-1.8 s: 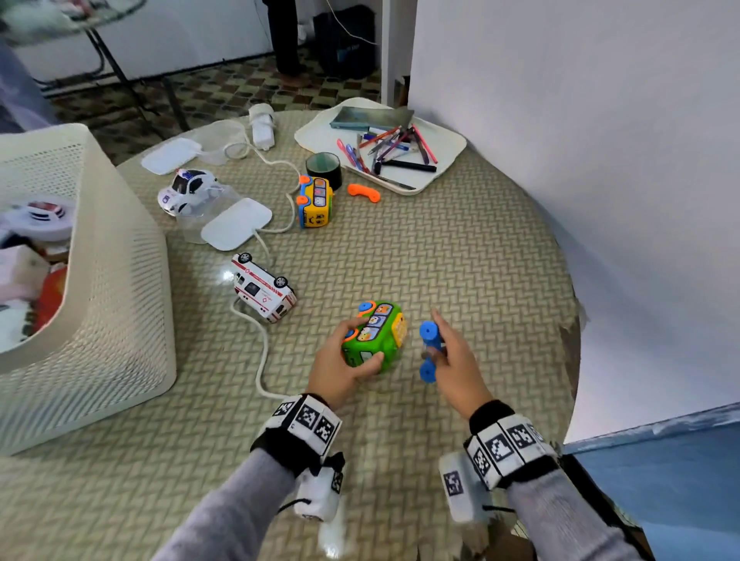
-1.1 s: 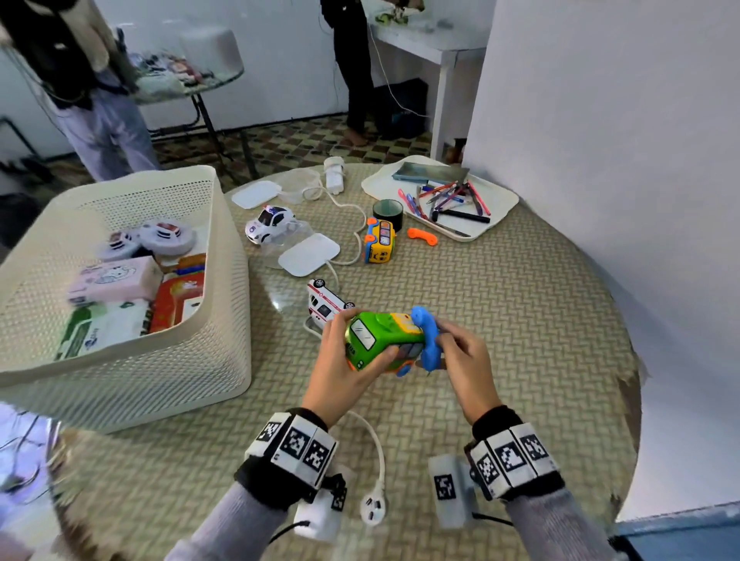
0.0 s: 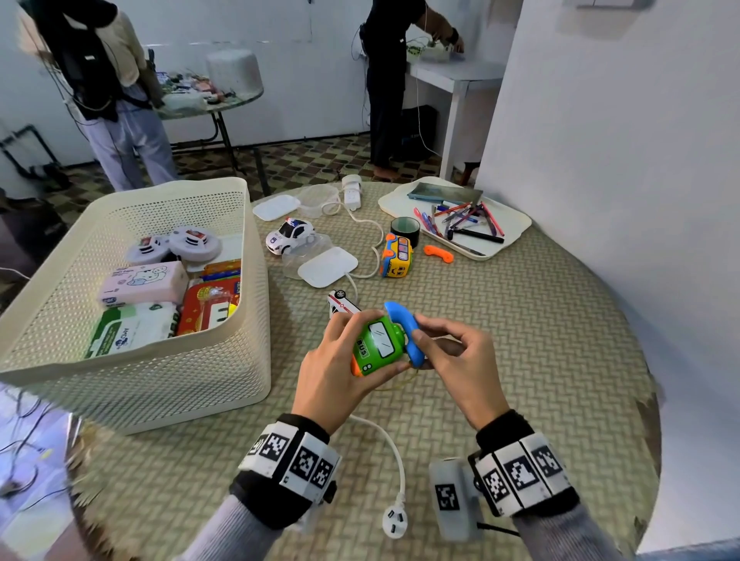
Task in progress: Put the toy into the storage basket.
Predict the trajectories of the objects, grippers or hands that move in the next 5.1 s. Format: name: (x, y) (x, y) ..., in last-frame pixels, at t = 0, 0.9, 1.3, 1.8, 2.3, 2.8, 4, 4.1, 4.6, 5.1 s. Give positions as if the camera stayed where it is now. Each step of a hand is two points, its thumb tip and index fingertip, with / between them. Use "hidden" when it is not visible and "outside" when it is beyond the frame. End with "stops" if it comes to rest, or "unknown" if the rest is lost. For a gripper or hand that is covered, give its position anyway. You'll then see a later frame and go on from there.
green toy phone bus: (378, 345) (377, 360) (353, 379) (309, 379) (315, 371) (323, 367) (288, 310) (270, 306) (127, 303) (38, 305)
blue toy handset: (406, 332) (404, 347) (356, 366) (299, 371) (303, 365) (311, 361) (269, 302) (248, 298) (93, 294) (4, 295)
white toy ambulance: (341, 303) (341, 303) (341, 303) (346, 313) (369, 336) (386, 342) (362, 350) (351, 351) (249, 369) (127, 385)
left hand: (412, 367)/(388, 318) (402, 391)/(379, 333) (362, 403)/(343, 358) (310, 405)/(284, 373) (315, 398)/(286, 371) (326, 390)/(293, 364) (280, 346)/(246, 297) (265, 344)/(231, 293) (125, 342)/(75, 290) (37, 335)/outside
right hand: (415, 332)/(414, 318) (413, 337)/(393, 318) (365, 357)/(351, 342) (339, 336)/(349, 301) (374, 341)/(380, 326) (397, 335)/(399, 323) (345, 354)/(380, 323) (339, 355)/(375, 324) (248, 378)/(297, 334) (140, 394)/(211, 334)

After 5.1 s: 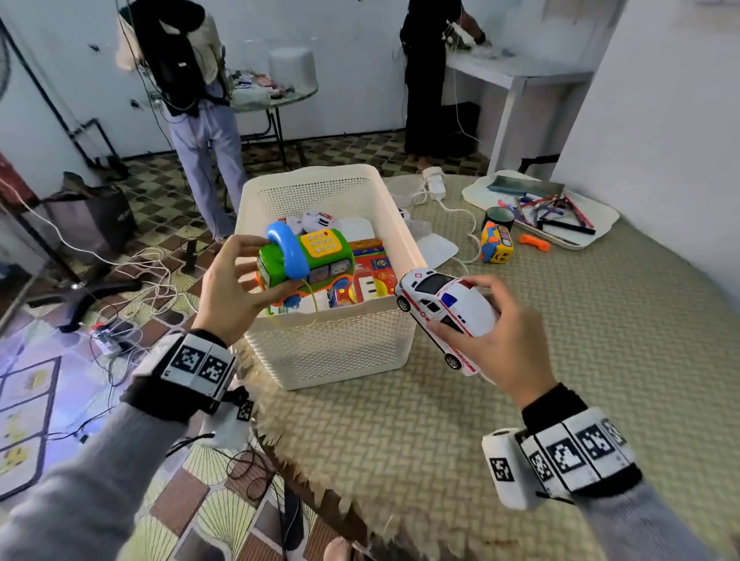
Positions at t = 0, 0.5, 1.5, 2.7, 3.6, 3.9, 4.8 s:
green toy phone bus: (306, 259) (284, 279) (293, 307) (284, 310) (284, 310) hidden hidden
blue toy handset: (289, 249) (281, 265) (267, 297) (257, 303) (257, 303) hidden hidden
white toy ambulance: (447, 315) (354, 235) (316, 274) (293, 286) (308, 288) stops
left hand: (299, 285)/(272, 246) (277, 290)/(273, 264) (287, 301)/(303, 286) (237, 272)/(229, 242) (189, 227)/(191, 219) (128, 212)/(134, 205) (179, 227)/(185, 224)
right hand: (430, 328)/(461, 286) (328, 241)/(352, 208) (315, 284)/(306, 257) (290, 290)/(279, 272) (210, 181)/(214, 183) (137, 158)/(142, 165) (211, 245)/(219, 243)

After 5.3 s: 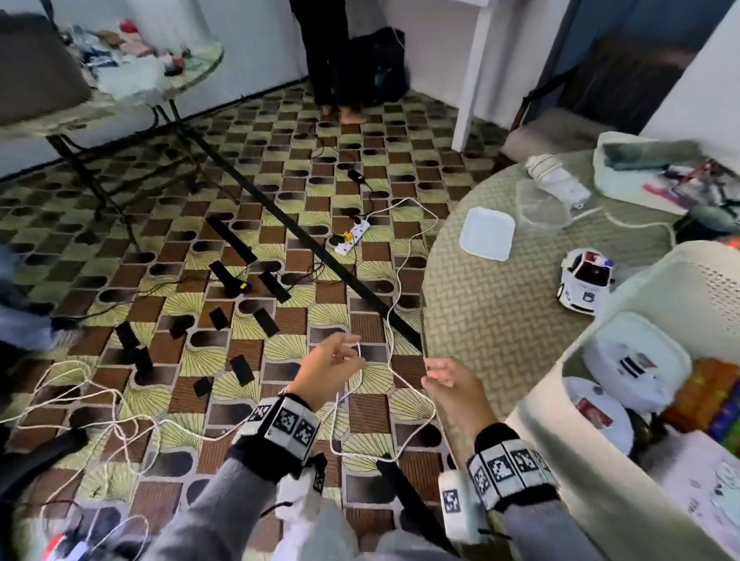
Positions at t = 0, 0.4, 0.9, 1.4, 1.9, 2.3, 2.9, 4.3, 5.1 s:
white container lid: (487, 232) (487, 232) (487, 232) (487, 232) (489, 232) (487, 239) (497, 234) (539, 215) (515, 257)
clear plastic container: (541, 207) (541, 207) (541, 207) (541, 207) (541, 207) (541, 207) (541, 207) (532, 218) (508, 263)
left hand: (365, 355)/(362, 336) (377, 290)/(383, 279) (388, 243)/(397, 238) (449, 211)/(460, 205) (473, 203)/(484, 201) (486, 208)/(503, 206) (508, 207)/(519, 207) (546, 198)/(560, 200) (556, 258)/(551, 258)
right hand: (423, 379)/(424, 363) (426, 331)/(431, 324) (425, 294)/(434, 288) (480, 257)/(489, 255) (495, 253)/(506, 255) (496, 256)/(515, 268) (505, 259)/(514, 266) (545, 243)/(557, 251) (530, 292)/(517, 300)

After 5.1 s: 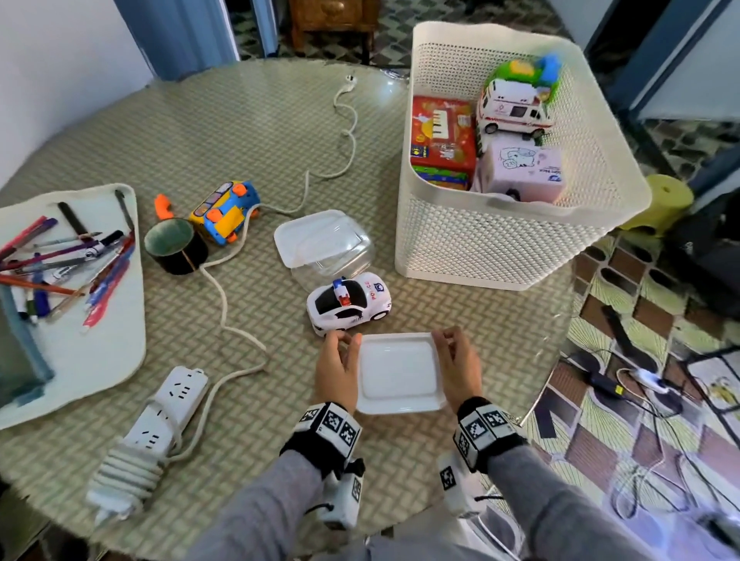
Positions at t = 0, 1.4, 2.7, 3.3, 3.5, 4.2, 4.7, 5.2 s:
clear plastic container: (333, 257) (330, 249) (343, 294) (399, 357) (399, 357) (415, 346) stops
left hand: (356, 336)/(352, 344) (320, 246)/(297, 245) (277, 279)/(289, 289) (349, 346)/(352, 330) (350, 344)/(351, 325) (348, 313)/(350, 296) (283, 245)/(284, 236) (289, 258)/(282, 249)
right hand: (432, 328)/(433, 341) (348, 238)/(353, 218) (386, 254)/(392, 253) (450, 334)/(451, 326) (450, 336)/(453, 329) (447, 303)/(447, 289) (339, 227)/(339, 219) (342, 241)/(351, 227)

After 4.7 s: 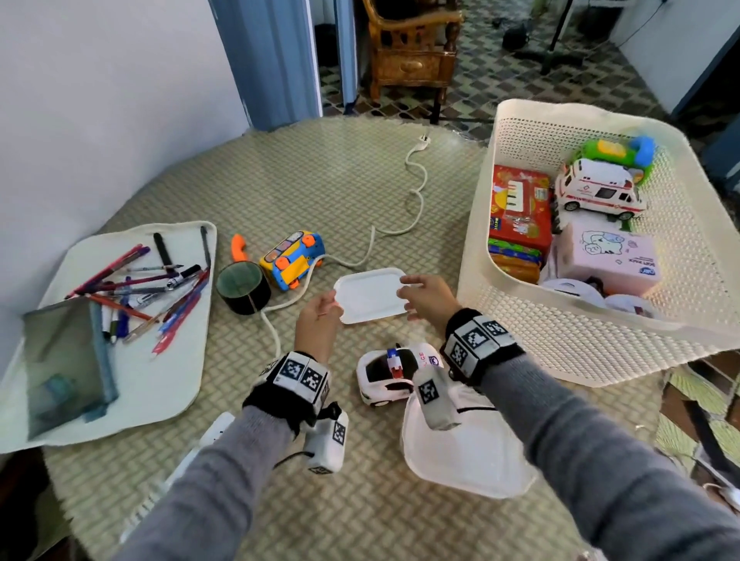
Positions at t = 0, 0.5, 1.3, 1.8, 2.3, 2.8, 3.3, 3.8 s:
white container lid: (371, 295) (373, 299) (377, 302) (457, 383) (459, 420) (445, 420) (448, 420) (487, 442)
clear plastic container: (472, 437) (472, 437) (472, 437) (472, 437) (462, 447) (459, 446) (461, 446) (500, 469)
left hand: (342, 305)/(343, 295) (343, 313)/(337, 301) (334, 288)/(330, 279) (432, 381)/(410, 351) (449, 408)/(425, 385) (438, 400)/(424, 392) (438, 399)/(425, 389) (513, 466)/(474, 397)
right hand: (399, 292)/(399, 282) (397, 300)/(408, 286) (419, 286)/(423, 284) (508, 361)/(513, 367) (515, 413)/(518, 396) (495, 398)/(486, 396) (492, 395)/(496, 395) (544, 436)/(539, 435)

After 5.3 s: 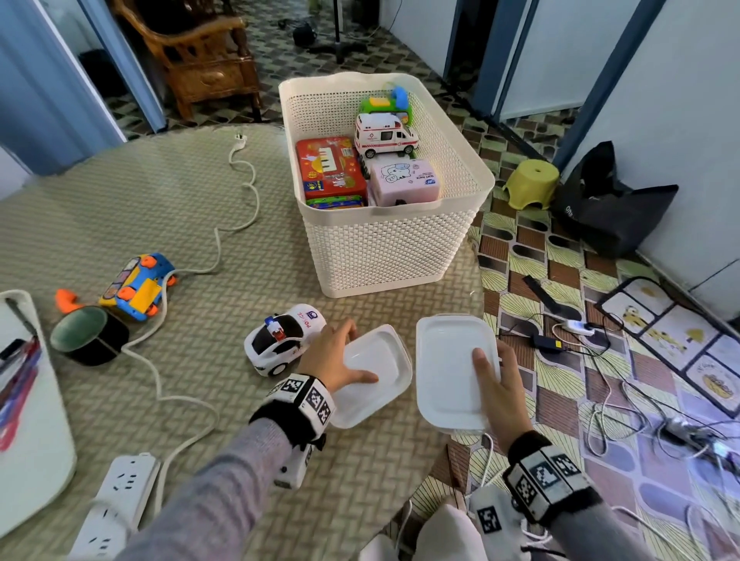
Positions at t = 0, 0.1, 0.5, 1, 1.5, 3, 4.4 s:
white container lid: (368, 376) (374, 374) (444, 314) (508, 228) (420, 158) (322, 156) (311, 160)
clear plastic container: (370, 382) (374, 380) (416, 325) (447, 248) (389, 179) (321, 163) (316, 162)
white container lid: (457, 371) (463, 364) (494, 320) (525, 228) (456, 151) (331, 150) (340, 153)
clear plastic container: (457, 379) (463, 372) (499, 327) (542, 233) (472, 151) (338, 150) (345, 155)
left hand: (377, 376)/(353, 338) (385, 368)/(360, 334) (400, 282)/(393, 276) (422, 215)/(398, 211) (355, 148)/(332, 141) (292, 159)/(274, 145) (291, 160)/(266, 145)
right hand: (476, 347)/(480, 340) (489, 341)/(489, 334) (535, 291)/(530, 290) (573, 190)/(562, 189) (499, 98)/(483, 98) (336, 111)/(323, 113) (400, 232)/(352, 246)

